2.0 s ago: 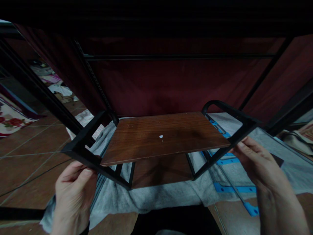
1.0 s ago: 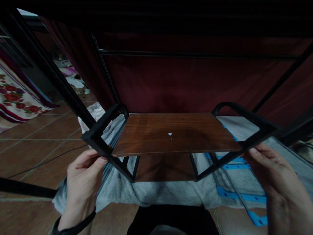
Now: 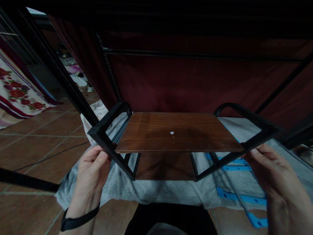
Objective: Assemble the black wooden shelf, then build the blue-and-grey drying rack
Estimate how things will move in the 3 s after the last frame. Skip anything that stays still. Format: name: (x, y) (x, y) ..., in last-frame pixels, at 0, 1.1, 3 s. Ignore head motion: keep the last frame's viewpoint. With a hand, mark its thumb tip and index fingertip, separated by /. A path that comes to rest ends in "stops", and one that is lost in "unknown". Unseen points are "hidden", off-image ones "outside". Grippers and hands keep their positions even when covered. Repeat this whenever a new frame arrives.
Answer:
left hand: (109, 151)/(107, 147) (108, 150)/(104, 148) (119, 132)/(130, 123)
right hand: (248, 149)/(246, 146) (249, 149)/(247, 146) (250, 132)/(245, 134)

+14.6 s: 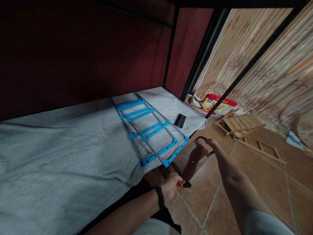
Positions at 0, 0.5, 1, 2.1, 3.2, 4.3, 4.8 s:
wooden shelf with black metal frame: (193, 162) (190, 157) (189, 158) (185, 157) (185, 157) (185, 157) hidden
blue-and-grey ladder-shaped rack frame: (148, 129) (148, 129) (148, 129) (148, 129) (135, 135) hidden (54, 183)
left hand: (183, 181)/(181, 179) (184, 177)/(182, 172) (180, 174)/(179, 170) (156, 173)/(155, 169) (125, 183)/(127, 180) unknown

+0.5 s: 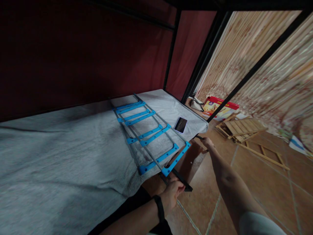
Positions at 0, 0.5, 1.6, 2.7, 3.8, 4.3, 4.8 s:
blue-and-grey ladder-shaped rack frame: (148, 133) (148, 133) (148, 133) (134, 140) hidden (44, 193) (44, 194)
left hand: (185, 187)/(183, 182) (181, 184)/(180, 179) (155, 183)/(154, 178) (120, 198)/(123, 193) unknown

